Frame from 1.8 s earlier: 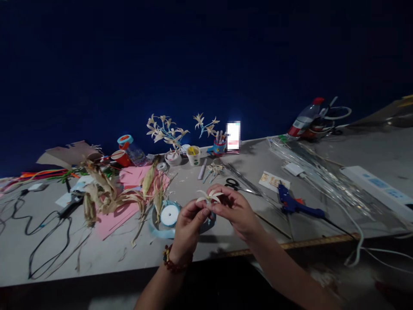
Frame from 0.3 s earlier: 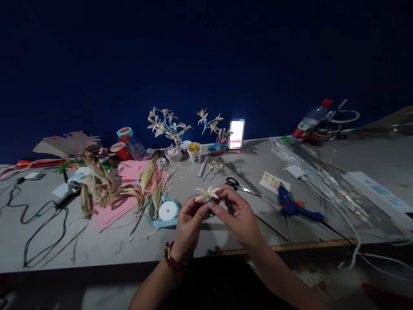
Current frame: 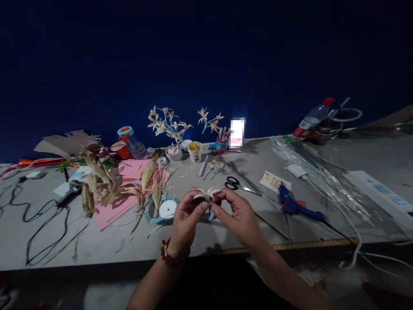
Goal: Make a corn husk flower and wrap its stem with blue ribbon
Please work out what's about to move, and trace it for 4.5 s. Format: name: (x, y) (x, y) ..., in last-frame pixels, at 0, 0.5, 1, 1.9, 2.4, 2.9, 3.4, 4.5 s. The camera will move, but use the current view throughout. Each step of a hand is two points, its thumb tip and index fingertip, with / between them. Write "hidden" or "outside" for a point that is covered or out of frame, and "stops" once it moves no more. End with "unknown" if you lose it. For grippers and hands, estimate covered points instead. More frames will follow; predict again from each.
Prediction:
corn husk flower with stem: (208, 196) (207, 198) (207, 198) (204, 199) (203, 202) (202, 204) (203, 202) (213, 196)
light blue ribbon: (210, 215) (210, 217) (206, 219) (206, 220) stops
left hand: (206, 204)/(202, 198) (205, 203)/(203, 199) (206, 204)/(202, 199) (205, 204)/(202, 199) (203, 207)/(202, 201) (202, 208)/(202, 206) (200, 209)/(200, 200) (134, 198)/(137, 208)
right hand: (213, 204)/(213, 204) (209, 207)/(213, 208) (211, 207)/(213, 208) (211, 208)/(210, 206) (208, 210)/(207, 211) (206, 211)/(211, 214) (208, 207)/(209, 212) (215, 201)/(217, 203)

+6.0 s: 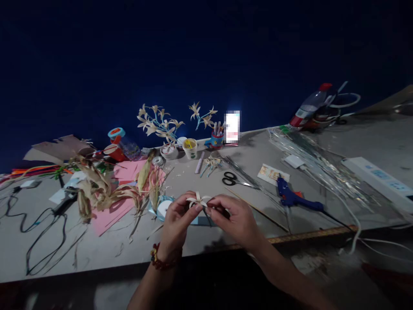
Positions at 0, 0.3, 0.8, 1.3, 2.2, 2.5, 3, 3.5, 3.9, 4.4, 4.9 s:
light blue ribbon: (202, 220) (205, 226) (205, 228) (206, 225) (207, 233) (207, 234) (206, 231) (204, 228) (205, 233) (203, 231) (202, 230)
left hand: (200, 205)/(198, 201) (200, 209)/(200, 204) (203, 213)/(204, 209) (203, 213)/(201, 204) (200, 212)/(198, 216) (200, 214)/(200, 215) (199, 211)/(197, 210) (200, 211)/(195, 208) (198, 212)/(195, 211) (197, 211)/(196, 211) (196, 213)/(192, 209)
right hand: (208, 209)/(206, 211) (205, 212)/(205, 215) (206, 219)/(213, 222) (208, 212)/(211, 217) (204, 214)/(212, 220) (204, 217)/(211, 220) (204, 215)/(207, 220) (204, 214)/(207, 219) (201, 216)/(210, 217) (199, 214)/(205, 217) (197, 215)/(204, 218)

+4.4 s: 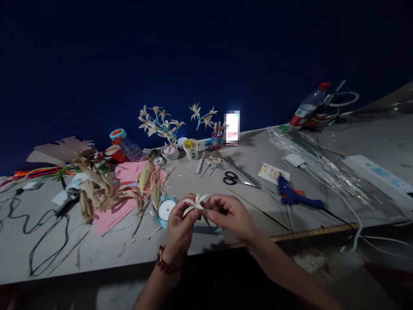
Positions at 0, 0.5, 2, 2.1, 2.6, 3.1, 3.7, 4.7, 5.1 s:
right hand: (201, 212)/(207, 215) (199, 213)/(206, 216) (198, 215)/(202, 215) (197, 216)/(201, 215) (198, 220)/(203, 221) (201, 217)/(203, 222) (200, 218)/(205, 220) (199, 221)/(206, 223) (198, 216)/(203, 219)

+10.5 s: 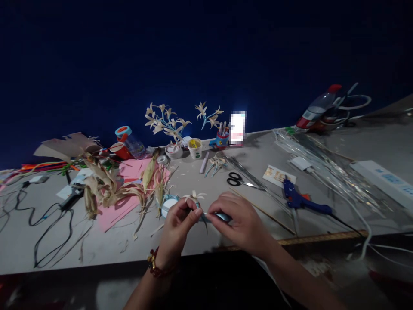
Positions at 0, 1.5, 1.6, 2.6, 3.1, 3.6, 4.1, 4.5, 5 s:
light blue ribbon: (216, 216) (209, 220) (210, 219) (209, 225) (209, 227) (207, 229) (210, 220) (208, 222) (208, 224)
left hand: (200, 209)/(196, 213) (200, 213)/(196, 217) (200, 213)/(197, 216) (203, 215)/(199, 215) (204, 214)/(202, 213) (203, 213)/(201, 218) (203, 213)/(202, 217) (204, 213)/(201, 218) (204, 217)/(200, 223)
right hand: (208, 213)/(211, 219) (202, 221)/(206, 218) (203, 220)/(207, 219) (205, 222)/(211, 218) (204, 221)/(213, 221) (204, 221)/(211, 218) (205, 223)/(210, 219) (209, 219)/(215, 221) (206, 226)/(213, 222)

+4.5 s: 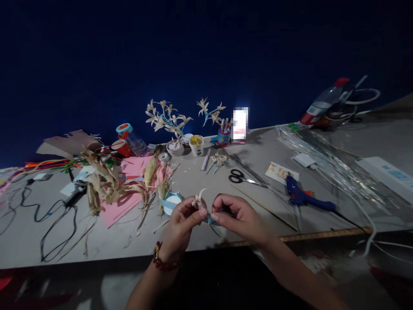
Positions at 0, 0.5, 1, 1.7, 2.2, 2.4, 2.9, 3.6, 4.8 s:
light blue ribbon: (210, 219) (210, 220) (210, 222) (213, 218) (212, 227) (212, 227) (211, 223) stops

